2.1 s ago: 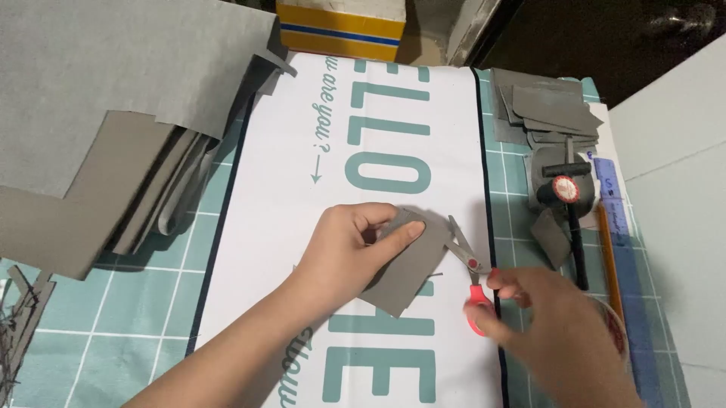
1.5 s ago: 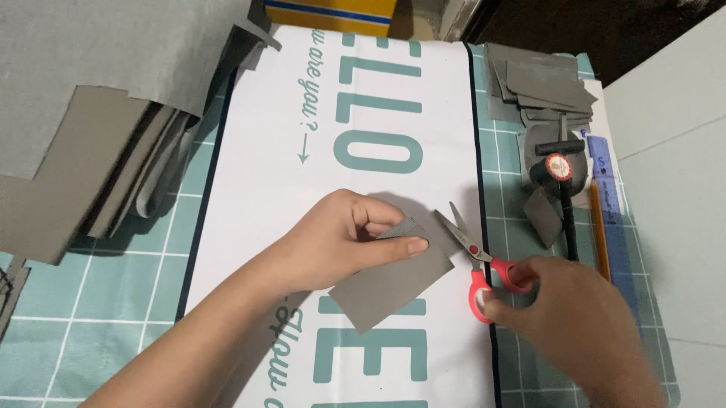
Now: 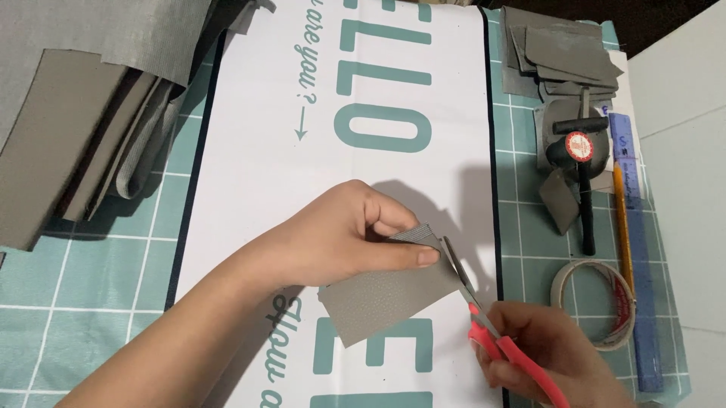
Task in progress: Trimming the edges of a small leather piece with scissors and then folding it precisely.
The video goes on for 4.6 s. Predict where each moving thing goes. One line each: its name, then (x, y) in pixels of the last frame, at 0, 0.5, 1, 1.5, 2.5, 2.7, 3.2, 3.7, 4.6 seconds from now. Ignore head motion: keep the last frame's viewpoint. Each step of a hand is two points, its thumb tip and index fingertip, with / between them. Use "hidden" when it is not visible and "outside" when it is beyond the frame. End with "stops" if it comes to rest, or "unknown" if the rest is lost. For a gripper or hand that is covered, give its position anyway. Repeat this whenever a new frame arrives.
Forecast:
red-handled scissors: (476, 308) (478, 307) (476, 304) (476, 303) (476, 304) (480, 308) (481, 307) (475, 306) (514, 259)
small grey rectangular leather piece: (389, 288) (390, 287) (389, 289) (392, 301) (393, 302) (393, 304) (393, 306) (393, 303) (413, 277)
left hand: (438, 258)/(358, 242) (438, 256)/(355, 236) (436, 258)/(354, 232) (441, 267)/(362, 257) (443, 267)/(363, 252) (445, 268)/(370, 263) (444, 272)/(370, 264) (443, 266)/(363, 249) (448, 231)/(373, 238)
right hand: (482, 364)/(496, 364) (481, 363)/(505, 354) (483, 358)/(504, 361) (477, 352)/(490, 355) (476, 349)/(499, 353) (481, 357)/(493, 358) (486, 361)/(510, 348) (475, 356)/(500, 361) (434, 302)/(453, 286)

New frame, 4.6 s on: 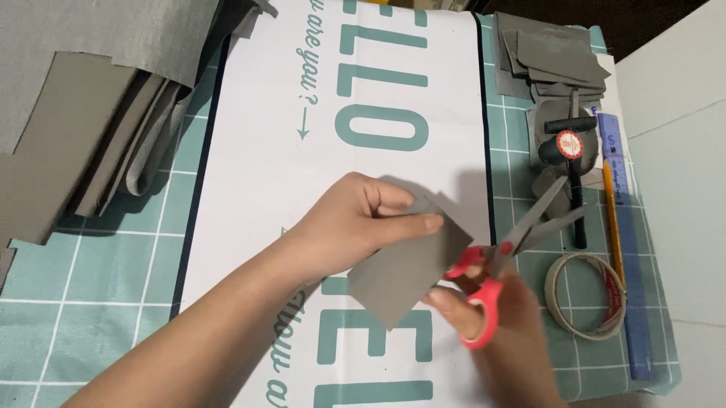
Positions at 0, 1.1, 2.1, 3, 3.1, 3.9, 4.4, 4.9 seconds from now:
red-handled scissors: (505, 249) (496, 223) (513, 223) (462, 242) (466, 241) (535, 239) (508, 242) (539, 259)
small grey rectangular leather piece: (408, 263) (418, 213) (420, 212) (434, 287) (436, 296) (427, 268) (430, 278) (430, 272)
left hand: (441, 219)/(370, 226) (410, 160)/(414, 144) (417, 164)/(374, 204) (443, 257)/(425, 270) (455, 273)/(441, 277) (447, 237)/(430, 256) (452, 249)/(435, 251) (453, 237)/(444, 242)
right hand: (430, 292)/(447, 277) (436, 253)/(445, 245) (448, 250)/(458, 232) (453, 281)/(459, 267) (448, 281)/(468, 269) (472, 270)/(484, 262) (451, 275)/(471, 270) (463, 280)/(498, 287)

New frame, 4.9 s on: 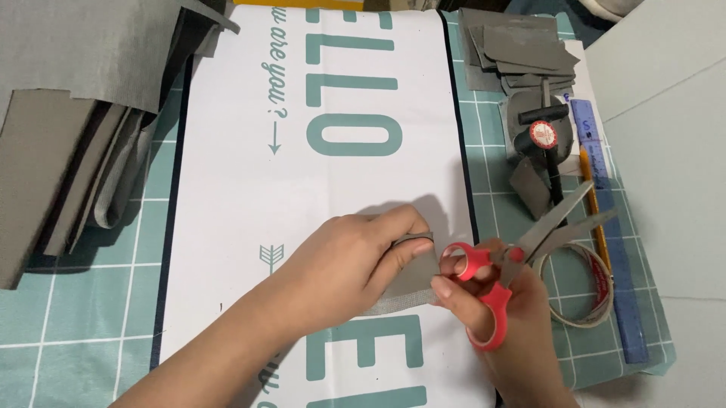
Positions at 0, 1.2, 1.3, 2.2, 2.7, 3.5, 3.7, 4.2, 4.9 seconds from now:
red-handled scissors: (514, 257) (538, 266) (527, 265) (513, 242) (466, 316) (461, 314) (461, 314) (485, 290) (520, 239)
small grey rectangular leather piece: (406, 280) (404, 278) (400, 283) (395, 300) (395, 300) (397, 298) (397, 296) (396, 293) (447, 292)
left hand: (423, 245)/(417, 249) (427, 251)/(414, 266) (429, 253)/(396, 274) (433, 264)/(428, 287) (432, 260)/(420, 289) (428, 256)/(422, 285) (428, 255)/(420, 285) (427, 254)/(436, 269) (448, 308)/(462, 297)
right hand: (442, 284)/(477, 289) (474, 286)/(487, 278) (468, 291)/(488, 281) (460, 285)/(473, 272) (438, 356)/(429, 334) (434, 335)/(425, 331) (432, 331)/(429, 337) (458, 329)/(466, 326) (474, 286)/(466, 284)

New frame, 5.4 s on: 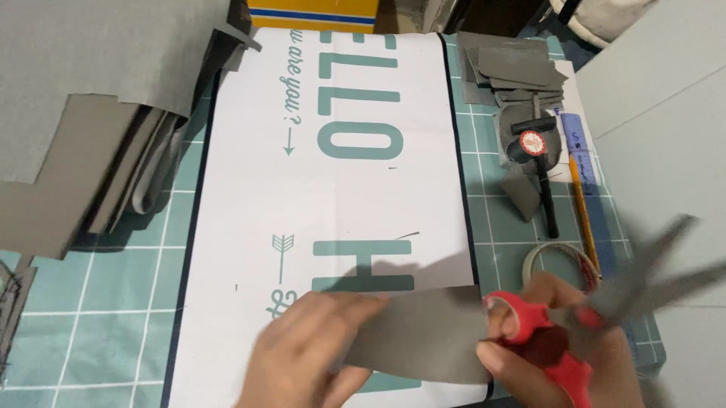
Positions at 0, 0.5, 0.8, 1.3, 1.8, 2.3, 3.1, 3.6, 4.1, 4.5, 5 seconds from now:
red-handled scissors: (588, 318) (541, 327) (520, 320) (452, 330) (427, 342) (426, 347) (423, 344) (420, 342) (420, 342) (426, 339) (422, 337)
small grey rectangular leather piece: (417, 334) (378, 328) (369, 321) (341, 307) (336, 309) (336, 318) (334, 312) (334, 310) (338, 309) (338, 309) (345, 311)
left hand: (369, 347)/(381, 302) (407, 386)/(426, 297) (408, 322)/(406, 343) (383, 297)/(391, 323) (380, 292)/(392, 265) (383, 301)/(397, 272) (378, 297)/(387, 267) (376, 293)/(387, 265) (376, 293)/(393, 266) (374, 296)/(380, 312) (380, 298)/(396, 299)
right hand: (482, 352)/(513, 342) (451, 357)/(489, 340) (440, 347)/(473, 327) (435, 333)/(415, 341) (409, 335)/(394, 353) (388, 390)/(399, 366) (387, 389)/(403, 373) (385, 386)/(412, 380) (385, 381)/(387, 370) (409, 362)/(390, 363) (394, 375)/(425, 371)

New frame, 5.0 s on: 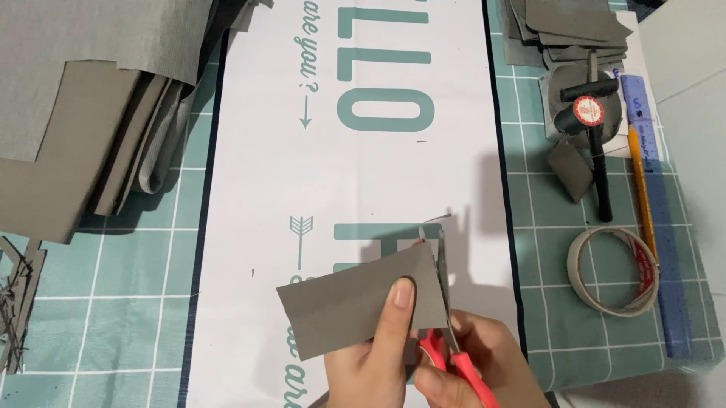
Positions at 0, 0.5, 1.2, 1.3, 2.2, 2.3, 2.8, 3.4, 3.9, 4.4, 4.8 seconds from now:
red-handled scissors: (447, 329) (446, 327) (559, 236) (557, 227) (538, 249) (542, 250) (558, 245) (547, 271) (505, 301) (572, 316) (585, 322)
small grey rectangular leather piece: (362, 300) (362, 299) (386, 294) (391, 296) (399, 294) (402, 287) (422, 284) (409, 292) (405, 324) (410, 337) (414, 341)
left hand: (402, 288)/(419, 288) (400, 286)/(413, 267) (419, 289)/(428, 301) (426, 291)/(433, 301) (428, 291)/(442, 293) (414, 284)/(429, 286) (391, 281)/(413, 316) (389, 288)/(393, 295) (437, 349)/(442, 305) (418, 297)/(425, 296) (419, 302)/(425, 304)
right hand: (416, 369)/(448, 365) (412, 370)/(458, 368) (466, 269)/(488, 271) (461, 262)/(467, 251) (456, 286)/(499, 282) (461, 282)/(515, 277) (478, 276)/(511, 280) (468, 300)/(516, 308) (444, 344)/(475, 329) (455, 324)/(490, 307) (462, 322)/(506, 316)

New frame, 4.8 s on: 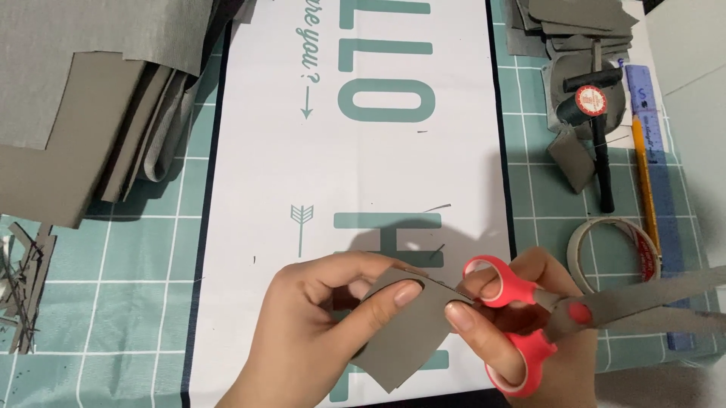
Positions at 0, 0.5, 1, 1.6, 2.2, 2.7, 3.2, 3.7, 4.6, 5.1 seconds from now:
red-handled scissors: (579, 313) (595, 336) (593, 310) (533, 231) (508, 269) (509, 276) (505, 275) (502, 264) (505, 279) (498, 298)
small grey rectangular leather piece: (408, 330) (412, 338) (416, 337) (402, 302) (385, 275) (384, 265) (385, 268) (388, 263) (387, 263) (399, 316)
left hand: (412, 290)/(418, 293) (413, 297)/(426, 285) (416, 293)/(413, 310) (414, 233)/(392, 257) (381, 205)/(360, 234) (375, 197)/(358, 225) (375, 205)/(367, 227) (375, 206)/(369, 224) (365, 202)/(363, 216) (364, 282)/(362, 281)
right hand: (457, 313)/(501, 307) (460, 322)/(517, 316) (467, 313)/(512, 307) (446, 265)/(457, 247) (414, 307)/(428, 308) (411, 319)/(436, 292) (412, 319)/(426, 305) (418, 307)/(433, 296) (412, 318)/(434, 307) (434, 353)/(468, 344)

